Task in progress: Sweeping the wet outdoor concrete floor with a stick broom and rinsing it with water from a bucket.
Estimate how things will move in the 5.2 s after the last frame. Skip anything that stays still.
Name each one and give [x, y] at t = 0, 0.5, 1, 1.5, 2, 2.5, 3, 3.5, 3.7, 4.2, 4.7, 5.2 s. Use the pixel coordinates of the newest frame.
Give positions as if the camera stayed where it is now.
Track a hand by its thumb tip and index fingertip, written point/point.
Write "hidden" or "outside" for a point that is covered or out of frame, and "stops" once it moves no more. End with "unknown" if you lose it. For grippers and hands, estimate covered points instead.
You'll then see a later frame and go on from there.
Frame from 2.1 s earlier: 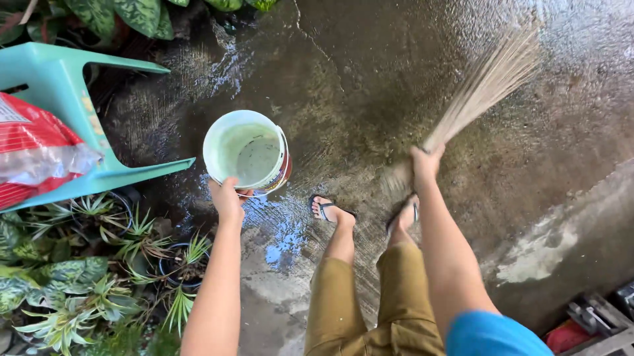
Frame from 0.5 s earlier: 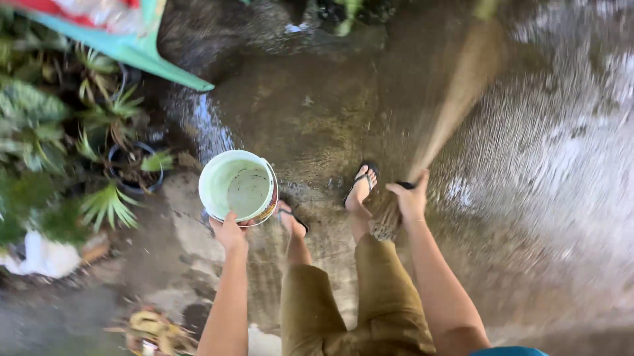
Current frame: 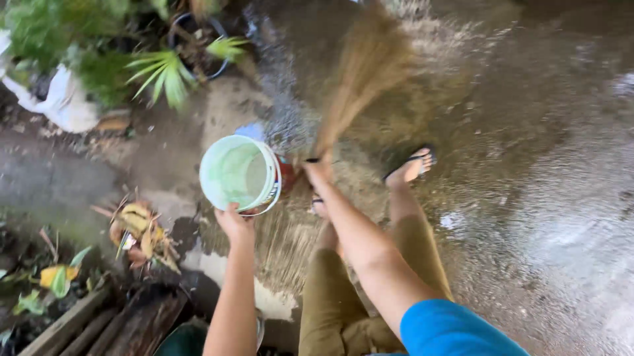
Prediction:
white plastic bucket: [242, 175] [218, 179] [199, 200] [214, 199] [179, 227] [214, 218] [182, 192] [201, 170] [190, 167] [216, 149] [216, 150] [230, 145]
stick broom: [346, 102] [387, 124] [251, 143] [378, 165] [291, 185] [336, 165] [318, 169] [291, 130] [253, 138] [426, 138] [269, 113] [408, 108]
left hand: [236, 201]/[221, 194] [211, 205]/[198, 198] [196, 226]/[182, 219] [206, 226]/[194, 217] [179, 251]/[161, 246] [200, 240]/[193, 231] [169, 213]/[156, 200] [180, 187]/[170, 171] [172, 183]/[160, 168] [191, 164]/[188, 147] [193, 165]/[187, 150] [207, 159]/[202, 143]
right hand: [300, 162]/[327, 143] [346, 205]/[378, 175] [250, 210]/[274, 179] [316, 211]/[324, 204] [295, 265]/[313, 232] [303, 209]/[316, 201] [304, 246]/[333, 223] [264, 184]/[282, 172] [247, 206]/[270, 173] [356, 172]/[377, 171] [278, 198]/[299, 167] [344, 146]/[378, 141]

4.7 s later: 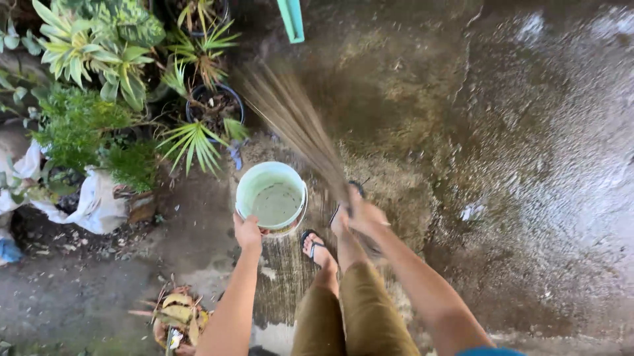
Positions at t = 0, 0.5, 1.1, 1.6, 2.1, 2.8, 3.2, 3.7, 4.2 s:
white plastic bucket: [270, 197] [285, 186] [285, 201] [258, 235] [259, 230] [253, 252] [224, 286] [238, 294] outside
stick broom: [313, 143] [446, 92] [454, 96] [313, 158] [300, 121] [389, 134] [278, 234] [402, 188] [265, 281]
left hand: [255, 218]/[243, 206] [269, 206]/[257, 194] [269, 223]/[258, 211] [245, 258]/[229, 250] [245, 256]/[237, 246] [238, 277]/[227, 264] [218, 315]/[200, 309] [229, 321]/[215, 314] outside
right hand: [348, 222]/[357, 185] [397, 148]/[425, 133] [415, 175]/[440, 152] [348, 247]/[360, 203] [328, 190]/[341, 156] [379, 209]/[398, 179] [289, 301]/[301, 262] [394, 257]/[413, 224] [290, 344]/[291, 298]

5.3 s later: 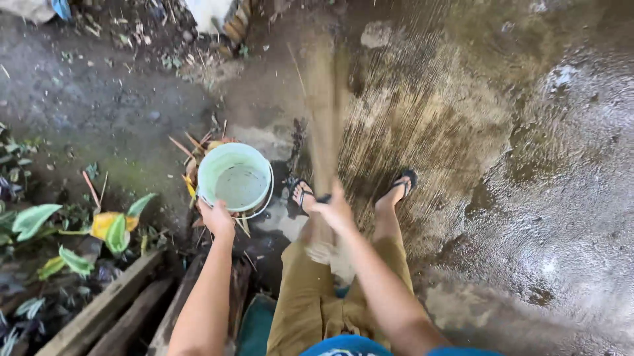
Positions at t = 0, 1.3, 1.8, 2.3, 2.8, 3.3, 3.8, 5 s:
white plastic bucket: [235, 179] [252, 153] [263, 157] [246, 166] [246, 171] [238, 162] [266, 164] [298, 122]
stick broom: [324, 133] [415, 83] [370, 119] [312, 142] [367, 149] [345, 156] [312, 194] [448, 79]
left hand: [222, 202]/[206, 191] [236, 172]/[220, 159] [243, 174]/[235, 165] [228, 185]/[214, 172] [229, 191]/[214, 178] [222, 186]/[206, 169] [249, 180]/[236, 159] [284, 139]/[265, 123]
right hand: [311, 209]/[339, 177] [371, 122]/[392, 118] [362, 195]/[389, 162] [292, 210]/[318, 179] [326, 208]/[356, 192] [334, 246]/[364, 215] [303, 242]/[318, 215] [426, 136]/[450, 119]

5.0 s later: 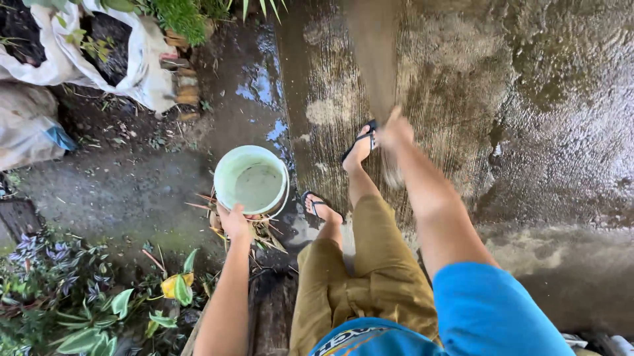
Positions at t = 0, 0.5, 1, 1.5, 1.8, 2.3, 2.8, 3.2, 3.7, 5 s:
white plastic bucket: [251, 182] [257, 164] [256, 189] [241, 212] [247, 209] [268, 182] [334, 91] [305, 50] outside [388, 197]
stick broom: [378, 74] [385, 95] [353, 157] [384, 160] [395, 90] [361, 138] outside outside outside [364, 83]
left hand: [241, 207]/[223, 196] [246, 189]/[231, 179] [246, 216]/[232, 205] [233, 238]/[215, 228] [239, 237]/[224, 226] [263, 207]/[244, 198] [319, 117]/[300, 104] [293, 72]/[274, 62] [305, 9]/outside [407, 219]/[388, 225]
right hand: [378, 142]/[399, 112] [452, 175]/[445, 131] [386, 225]/[386, 183] [417, 232]/[422, 183] [366, 132]/[400, 103] [420, 207]/[417, 162] [608, 49]/outside outside outside [412, 144]/[409, 103]

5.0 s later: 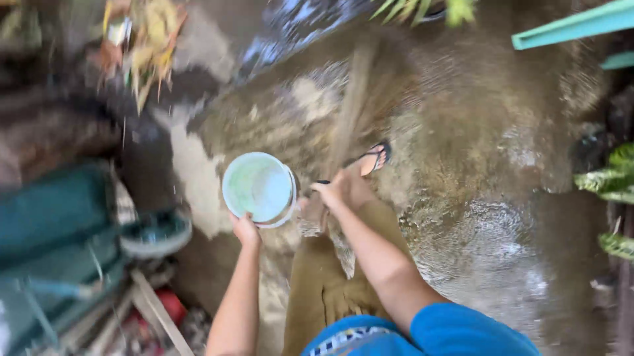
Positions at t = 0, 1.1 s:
white plastic bucket: [260, 189] [207, 253]
stick broom: [347, 124] [295, 140]
left hand: [248, 214]/[234, 201] [203, 278]/[195, 271]
right hand: [313, 187]/[345, 168] [287, 191]/[299, 174]

